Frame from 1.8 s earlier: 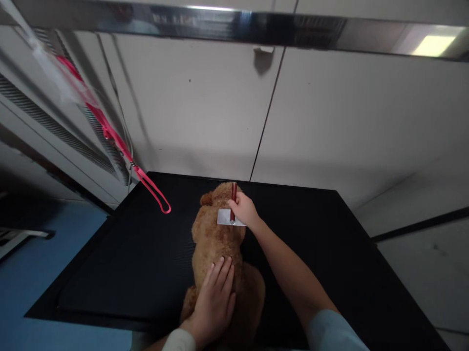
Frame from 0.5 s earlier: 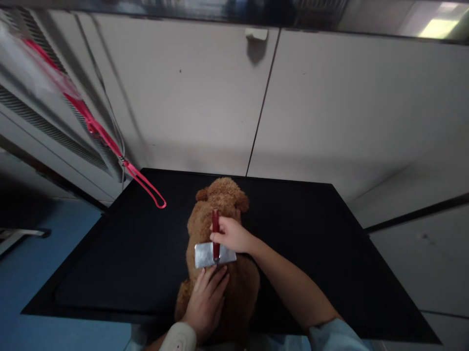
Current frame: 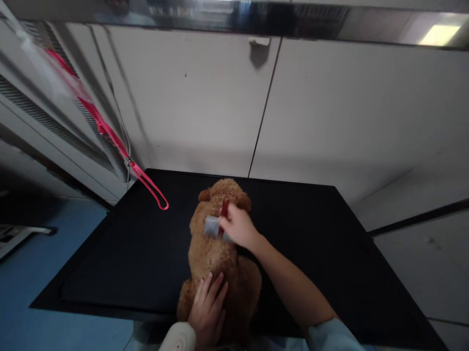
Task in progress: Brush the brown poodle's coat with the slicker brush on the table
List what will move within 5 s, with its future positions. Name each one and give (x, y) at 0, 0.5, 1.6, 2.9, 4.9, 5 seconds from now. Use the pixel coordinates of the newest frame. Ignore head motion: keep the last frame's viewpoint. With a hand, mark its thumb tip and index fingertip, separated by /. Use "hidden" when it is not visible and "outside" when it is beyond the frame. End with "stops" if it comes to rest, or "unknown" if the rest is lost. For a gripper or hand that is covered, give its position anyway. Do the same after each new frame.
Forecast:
red-handled slicker brush: (220, 222) (233, 209) hidden (214, 259) hidden (224, 261)
left hand: (214, 304)/(227, 282) (213, 304)/(220, 283) (210, 302)/(209, 279) (224, 312)/(232, 294) (227, 326)/(230, 306) (226, 329)/(230, 308)

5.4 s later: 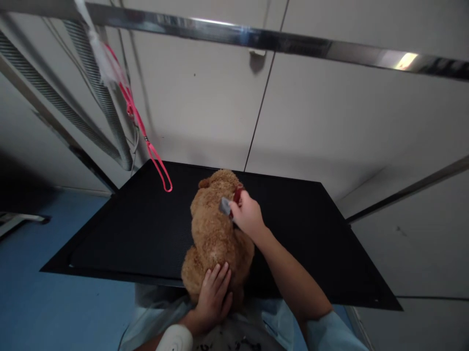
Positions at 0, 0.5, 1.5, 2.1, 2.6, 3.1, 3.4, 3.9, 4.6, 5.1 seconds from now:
red-handled slicker brush: (231, 204) (226, 202) (228, 213) (232, 210) (235, 207) (211, 247) (216, 254) (226, 257) (213, 267) (230, 230)
left hand: (227, 289)/(230, 272) (229, 293)/(233, 274) (209, 281)/(218, 274) (208, 282)/(216, 277) (211, 285)/(220, 280) (218, 287)/(227, 280) (216, 293)/(225, 282) (225, 305)/(231, 288) (226, 305)/(234, 287) (215, 295)/(220, 280)

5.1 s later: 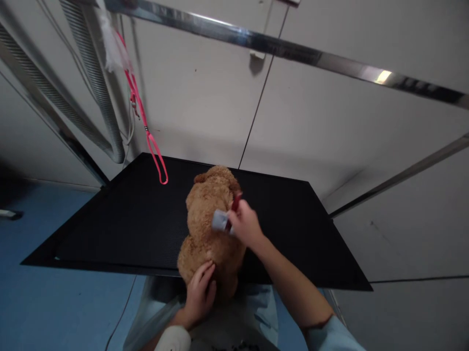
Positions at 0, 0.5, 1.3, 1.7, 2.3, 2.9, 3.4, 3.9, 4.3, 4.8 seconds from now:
red-handled slicker brush: (228, 218) (227, 212) (220, 244) (223, 240) (229, 234) (229, 231) (228, 248) (227, 242) (221, 253) (246, 252)
left hand: (212, 280)/(217, 266) (218, 273)/(223, 262) (205, 270)/(202, 258) (219, 266)/(200, 241) (210, 230)/(214, 220) (198, 230)/(202, 218) (202, 232)/(198, 220) unknown

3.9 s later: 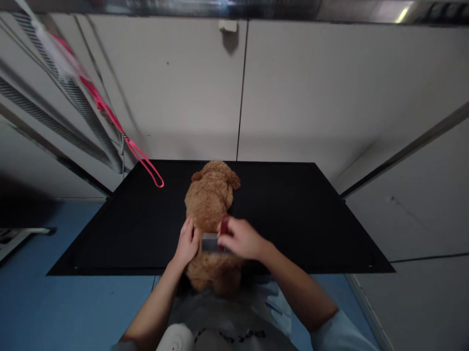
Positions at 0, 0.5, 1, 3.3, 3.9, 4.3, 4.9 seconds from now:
red-handled slicker brush: (219, 240) (214, 252) (239, 249) (294, 253) (311, 255) (268, 263) (283, 269)
brown poodle: (211, 223) (211, 223) (211, 223) hidden (230, 216) stops
right hand: (220, 234)/(221, 231) (218, 245)/(221, 241) (244, 250)/(244, 245) (286, 255)/(289, 250) (302, 255)/(304, 252) (290, 257)/(292, 252) (303, 268)/(305, 264)

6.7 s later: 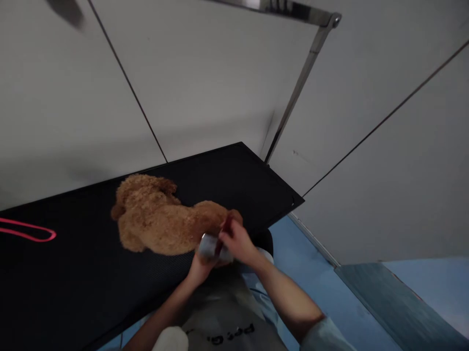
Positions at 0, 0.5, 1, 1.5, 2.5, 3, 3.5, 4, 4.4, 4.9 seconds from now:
red-handled slicker brush: (218, 245) (237, 213) (186, 234) (195, 210) (206, 248) (237, 210) (202, 198) (188, 217) (193, 215) (194, 195)
left hand: (219, 255)/(213, 243) (185, 247)/(190, 236) (176, 208)/(182, 206) (182, 203)/(180, 210) (193, 213)/(198, 211) (192, 222)/(193, 225) (184, 247)/(188, 247) (182, 251)/(185, 252) (183, 246)/(176, 232) (182, 247)/(185, 250)
right hand: (229, 224)/(229, 217) (234, 214)/(236, 211) (199, 228)/(200, 224) (196, 213)/(196, 207) (225, 233)/(225, 231) (234, 211)/(235, 209) (203, 193)/(204, 190) (193, 201)/(194, 196) (195, 201)/(197, 196) (188, 194)/(190, 190)

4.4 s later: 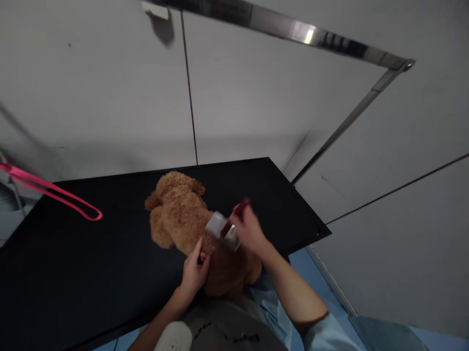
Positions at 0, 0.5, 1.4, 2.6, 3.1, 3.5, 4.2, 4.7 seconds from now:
red-handled slicker brush: (226, 227) (229, 207) (246, 220) (228, 221) (262, 212) (240, 218) (210, 229) (250, 206)
brown poodle: (199, 234) (199, 234) (201, 236) (203, 231) (205, 224) stops
left hand: (206, 254)/(201, 237) (206, 255)/(208, 259) (172, 233)/(169, 224) (212, 209)/(212, 206) (220, 204)/(220, 202) (214, 210)/(209, 204) (207, 201)/(209, 204) (208, 202)/(202, 210)
right hand: (231, 214)/(232, 209) (224, 205)/(226, 201) (241, 207)/(242, 209) (236, 219)/(236, 216) (259, 214)/(260, 213) (242, 218)/(244, 215) (226, 216)/(227, 213) (245, 209)/(246, 208)

